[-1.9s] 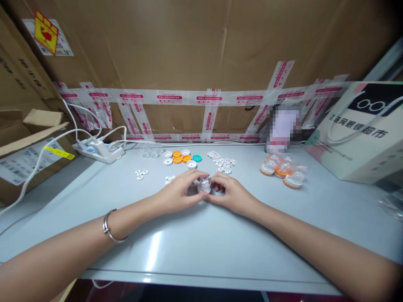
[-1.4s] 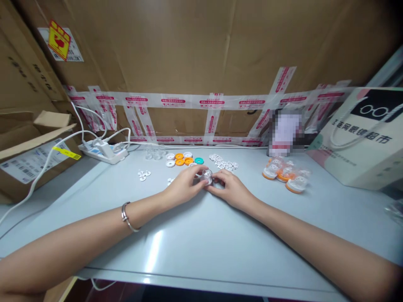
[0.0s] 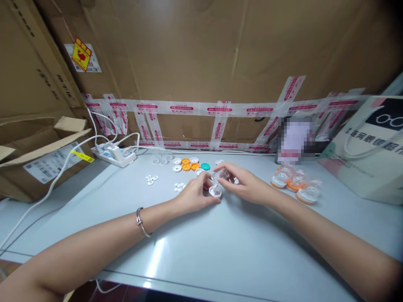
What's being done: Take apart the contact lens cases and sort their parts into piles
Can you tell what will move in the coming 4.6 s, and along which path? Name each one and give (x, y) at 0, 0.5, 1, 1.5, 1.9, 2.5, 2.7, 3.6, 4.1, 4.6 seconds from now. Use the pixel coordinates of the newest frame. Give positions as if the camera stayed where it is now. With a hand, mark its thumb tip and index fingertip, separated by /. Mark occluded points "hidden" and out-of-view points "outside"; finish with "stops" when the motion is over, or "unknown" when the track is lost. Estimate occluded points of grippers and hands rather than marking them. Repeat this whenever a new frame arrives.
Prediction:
clear lens case cover: (221, 175) (216, 151) (208, 158) stops
white lens basket flap: hidden (213, 187) (214, 184) (216, 186) (226, 175) (222, 183) (218, 182) (224, 195) (223, 195) (221, 186)
clear lens holder stem: hidden hidden hidden (215, 188) (223, 175) (219, 185) (216, 185) hidden hidden (215, 183)
left hand: (221, 201)/(215, 183) (219, 199)/(216, 190) (218, 197)/(218, 187) (219, 200)/(216, 180) (216, 200)/(217, 189) (220, 190)/(222, 182) (218, 190)/(221, 180) (213, 197)/(224, 194) (213, 196)/(218, 200) (219, 192)/(220, 180)
right hand: (221, 181)/(215, 174) (213, 157)/(215, 153) (208, 154)/(210, 152) (214, 191)/(213, 190) (222, 178)/(223, 176) (220, 186)/(229, 185) (220, 186)/(224, 186) (222, 183)/(221, 191) stops

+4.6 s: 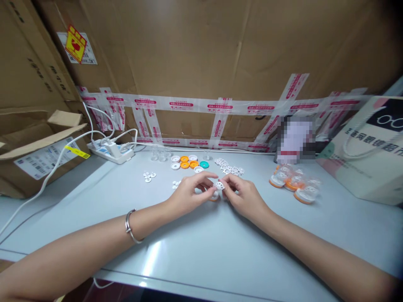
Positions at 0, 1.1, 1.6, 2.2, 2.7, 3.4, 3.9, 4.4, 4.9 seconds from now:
white lens basket flap: (220, 185) (235, 172) hidden hidden hidden hidden hidden hidden hidden
white lens basket flap: hidden (210, 177) (214, 190) (216, 189) (217, 188) (217, 190) (218, 188) (227, 178) hidden
clear lens holder stem: (214, 181) (208, 179) (213, 188) hidden hidden (212, 188) (212, 184) (211, 180) (206, 179)
left hand: (217, 191)/(219, 179) (210, 181)/(209, 181) (211, 189)/(216, 190) (213, 191)/(215, 192) (212, 189)/(215, 192) (212, 188)/(215, 190) (212, 185)/(215, 185) (208, 183)/(207, 183) (205, 181)/(201, 183)
right hand: (220, 183)/(221, 190) (236, 169)/(237, 172) (218, 186)/(216, 187) (216, 193)/(213, 197) (216, 187)/(219, 195) (220, 191)/(211, 188) (222, 185)/(212, 184) (226, 177)/(225, 179) (221, 179)/(209, 173)

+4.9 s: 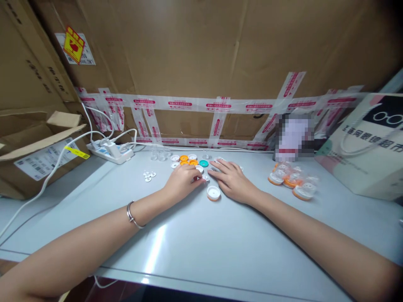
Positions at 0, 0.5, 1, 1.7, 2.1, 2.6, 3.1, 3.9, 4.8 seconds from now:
orange lens case base: (213, 196) (213, 196) (213, 196) (213, 198) (214, 201) (215, 206) (214, 204) stops
round white insert: (213, 192) (213, 192) (213, 192) (213, 193) (214, 198) (217, 202) (214, 173) (207, 168) (207, 168)
clear lens holder stem: (206, 177) (196, 159) (213, 179) hidden hidden hidden hidden hidden hidden
left hand: (205, 180)/(201, 181) (197, 163)/(196, 166) (210, 177)/(209, 181) (217, 202)/(214, 192) (219, 210)/(212, 197) (213, 214)/(214, 203) (213, 213)/(218, 201) (216, 213)/(216, 201) (212, 200)/(214, 201)
right hand: (221, 178)/(209, 172) (221, 178)/(213, 172) (220, 184)/(210, 176) (230, 178)/(224, 171) (211, 207)/(216, 198) (219, 209)/(217, 203) (215, 176)/(212, 172) (218, 198)/(220, 201) (215, 207)/(213, 200)

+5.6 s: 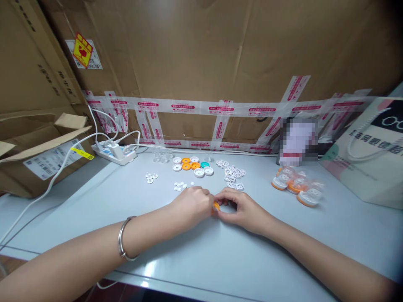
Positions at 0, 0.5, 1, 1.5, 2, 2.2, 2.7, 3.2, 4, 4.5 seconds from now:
small white gear: (218, 208) (218, 207) (217, 207) (215, 207) (219, 210) (220, 211) (220, 201) (219, 190) hidden hidden
left hand: (208, 207)/(206, 209) (176, 175)/(176, 180) (195, 184)/(195, 184) (217, 213)/(211, 205) (217, 215)/(212, 208) (218, 216)/(213, 210) (217, 216)/(211, 210) (219, 203)/(220, 192) (175, 178)/(176, 182) (208, 198)/(209, 198)
right hand: (217, 212)/(212, 205) (218, 210)/(213, 203) (218, 211)/(210, 201) (219, 207)/(216, 211) (222, 210)/(220, 213) (223, 215)/(221, 213) (223, 209)/(221, 214) (223, 191)/(221, 193) (221, 217)/(218, 198) (218, 216)/(215, 207)

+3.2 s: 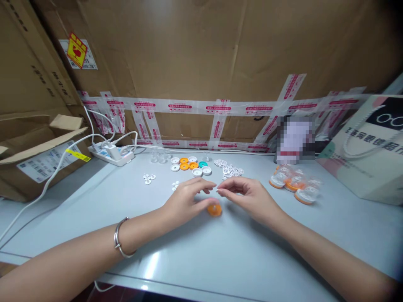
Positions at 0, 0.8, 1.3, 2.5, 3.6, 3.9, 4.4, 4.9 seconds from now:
orange lens case base: (214, 209) (216, 209) (214, 209) hidden (213, 208) (214, 206) (214, 179) (210, 179)
white gear with shaft: (214, 206) (215, 208) (214, 208) hidden (212, 206) (212, 207) (210, 208) (185, 197)
left hand: (217, 202)/(218, 192) (172, 178)/(174, 182) (205, 198)/(207, 198) (212, 210)/(206, 217) (141, 167)/(141, 168) (143, 168)/(141, 169) (152, 163)/(154, 164) (214, 222)/(217, 211)
right hand: (220, 190)/(218, 192) (219, 217)/(216, 197) (216, 216)/(213, 206) (221, 214)/(217, 210) (216, 214)/(212, 207) (216, 212)/(213, 203) (214, 183)/(214, 176) (208, 182)/(210, 175)

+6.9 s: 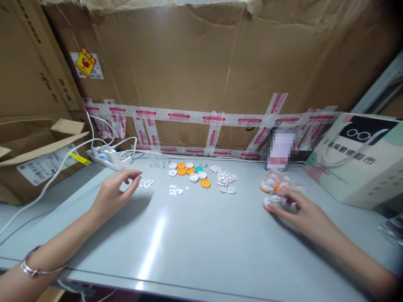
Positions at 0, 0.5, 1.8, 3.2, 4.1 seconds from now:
orange and white lens case: (273, 204) (210, 205) (204, 193) (207, 210) (207, 207)
clear lens case cover: (276, 199) (210, 199) (205, 188) (211, 155) hidden
white lens basket holder: hidden (210, 201) (205, 191) (209, 205) (225, 177)
left hand: (141, 181)/(142, 176) (212, 219)/(213, 197) (209, 207)/(202, 201) (215, 224)/(213, 205) (214, 221)/(210, 207)
right hand: (268, 204)/(273, 199) (208, 209)/(209, 202) (199, 195)/(209, 194) (208, 162)/(207, 156) (216, 186)/(217, 188)

